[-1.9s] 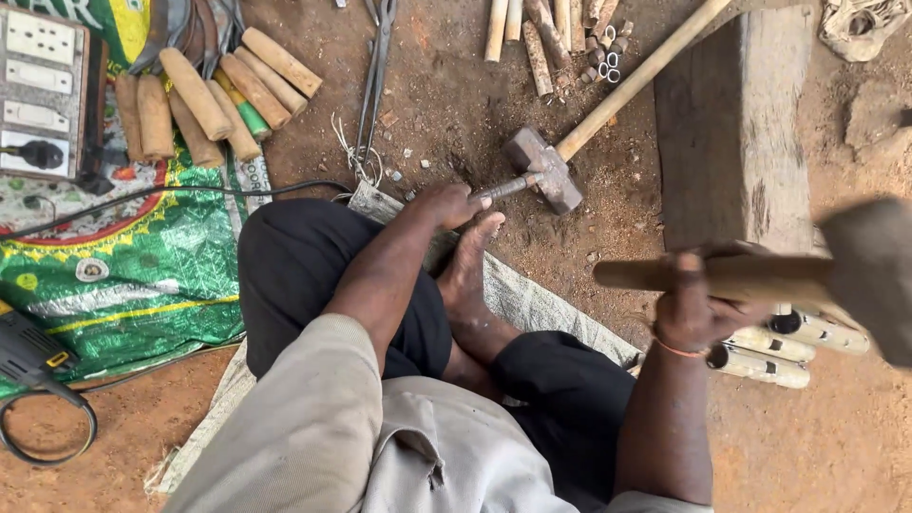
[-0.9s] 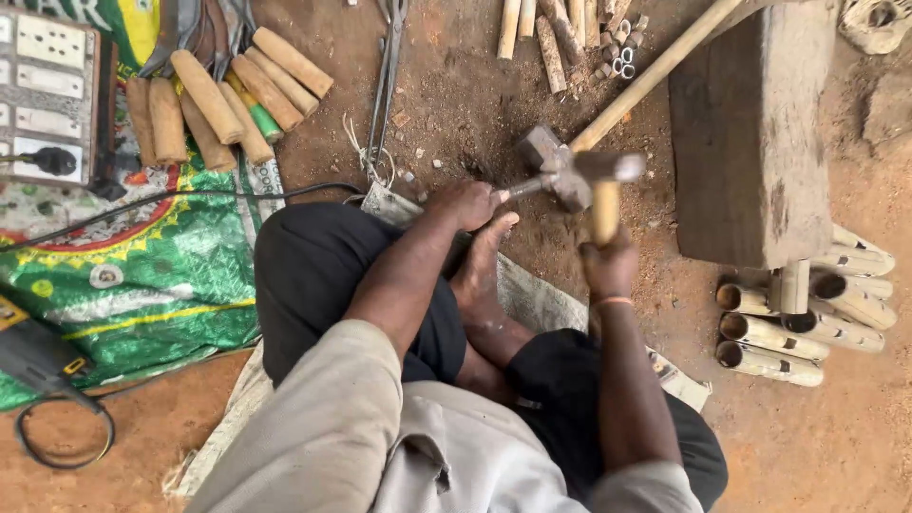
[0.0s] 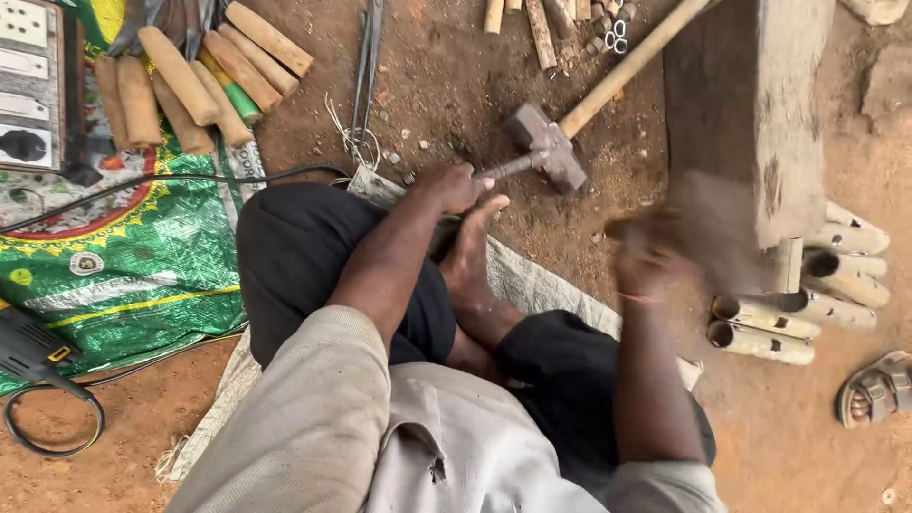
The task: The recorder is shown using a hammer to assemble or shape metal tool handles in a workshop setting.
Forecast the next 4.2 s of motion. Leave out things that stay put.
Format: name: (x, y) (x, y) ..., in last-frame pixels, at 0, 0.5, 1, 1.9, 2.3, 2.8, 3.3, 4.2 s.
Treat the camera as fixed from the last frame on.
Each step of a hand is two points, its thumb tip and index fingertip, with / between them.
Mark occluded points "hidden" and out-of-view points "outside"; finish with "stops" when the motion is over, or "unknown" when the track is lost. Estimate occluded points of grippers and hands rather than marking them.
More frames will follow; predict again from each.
short wooden-handled hammer: (684, 238) (708, 253) (720, 259) (730, 210) (598, 205) (584, 209) (580, 220) (593, 212)
tapered metal rod: (487, 175) (494, 181) (493, 185) (499, 184) stops
left hand: (491, 182)/(467, 181) (495, 180)/(480, 192) (500, 187)/(479, 186) (500, 181)/(484, 192) stops
right hand: (629, 220)/(644, 218) (645, 218)/(659, 218) (642, 218)/(658, 214) (659, 223)/(673, 218) (596, 237)/(607, 224) (587, 234)/(601, 216) (595, 242)/(605, 228) (591, 239)/(601, 220)

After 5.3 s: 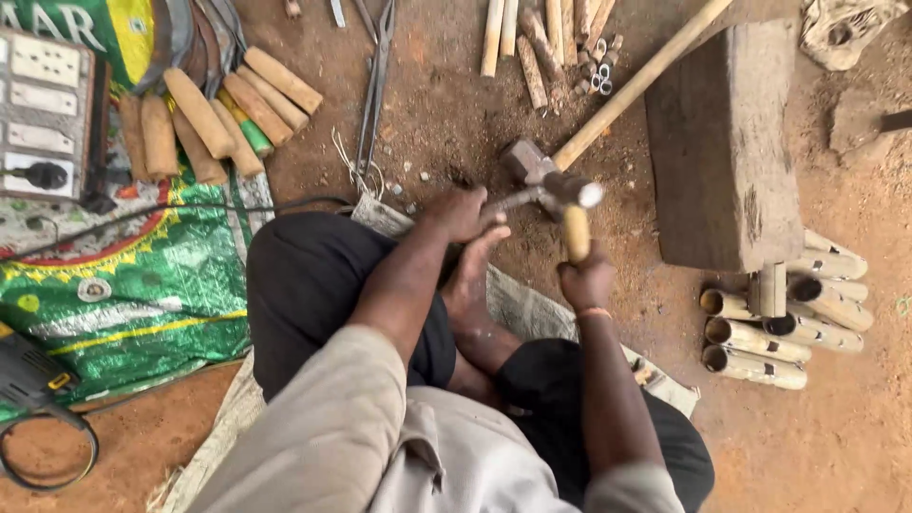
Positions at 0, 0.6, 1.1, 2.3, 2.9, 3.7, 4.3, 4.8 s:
short wooden-handled hammer: (576, 234) (580, 218) (578, 221) (600, 211) (600, 209) (747, 262) (780, 281) (681, 239)
tapered metal rod: (487, 211) (491, 200) (488, 200) (491, 201) (487, 198) (485, 197) (486, 190) (490, 199)
right hand: (578, 256)/(588, 248) (576, 250)/(589, 226) (573, 255)/(585, 247) (588, 251)/(598, 235) (581, 246)/(589, 235) (653, 239)/(666, 238) (643, 219)/(661, 219) (620, 241)/(630, 229)

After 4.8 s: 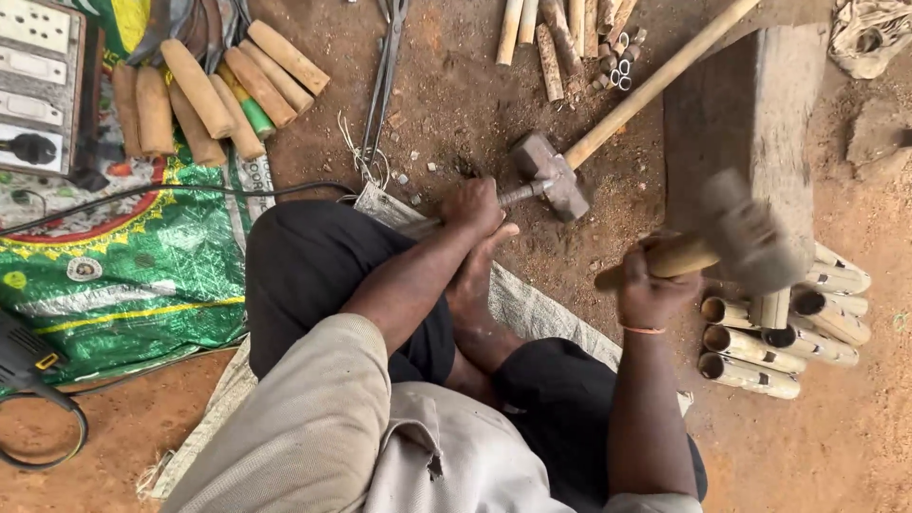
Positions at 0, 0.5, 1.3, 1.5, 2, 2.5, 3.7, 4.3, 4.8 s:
short wooden-handled hammer: (691, 252) (711, 263) (613, 220) (798, 282) (615, 247) (643, 285) stops
tapered metal rod: (496, 201) (497, 196) (499, 201) (492, 198) (492, 200) (521, 185) (537, 170) (540, 174) (561, 205)
small metal ferrule ring: (539, 187) (539, 181) (536, 186) (535, 186) (535, 189) (563, 171) (801, 411) outside (768, 474)
left hand: (493, 208)/(486, 205) (507, 208)/(492, 206) (500, 206)/(493, 199) (500, 219)/(495, 204) (500, 217)/(496, 186) (527, 204)/(517, 189) (542, 188)/(538, 162) (564, 193)/(535, 156) (583, 219)/(559, 187)
right hand: (626, 250)/(638, 238) (627, 236)/(640, 226) (594, 256)/(604, 241) (694, 263)/(697, 276) (606, 278)/(623, 262) (550, 164)/(552, 163) (781, 437)/(811, 376) outside (756, 508)/(771, 502)

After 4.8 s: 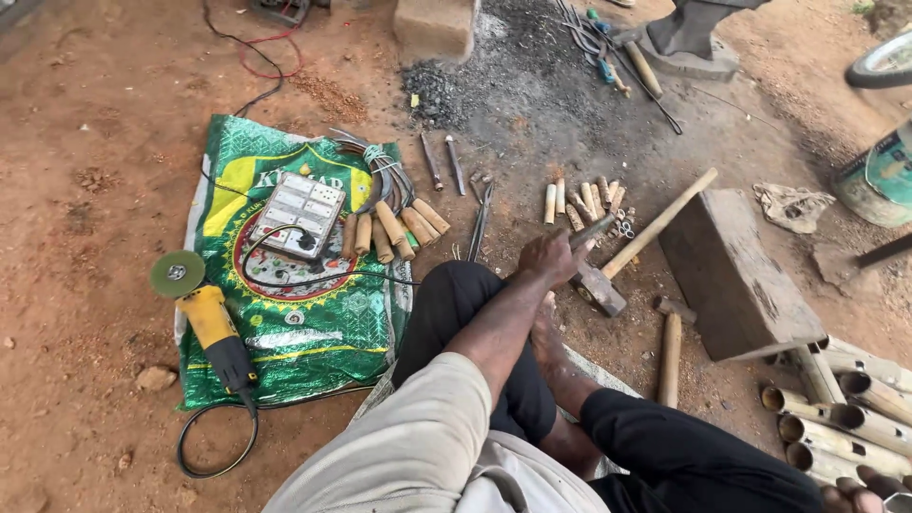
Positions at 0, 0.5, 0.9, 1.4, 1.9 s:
tapered metal rod: (569, 245) (611, 253) (590, 284) (587, 286) (588, 308)
small metal ferrule ring: (755, 318) (685, 260) (637, 221) (627, 221) (633, 257)
left hand: (583, 244)/(564, 239) (652, 242)/(632, 244) (628, 276)/(614, 274) (627, 271)/(618, 272) (623, 304)/(613, 304)
right hand: (857, 473)/(869, 466) (830, 377)/(843, 367) (634, 229)/(652, 212) (628, 220)/(638, 202) (631, 264)/(645, 236)

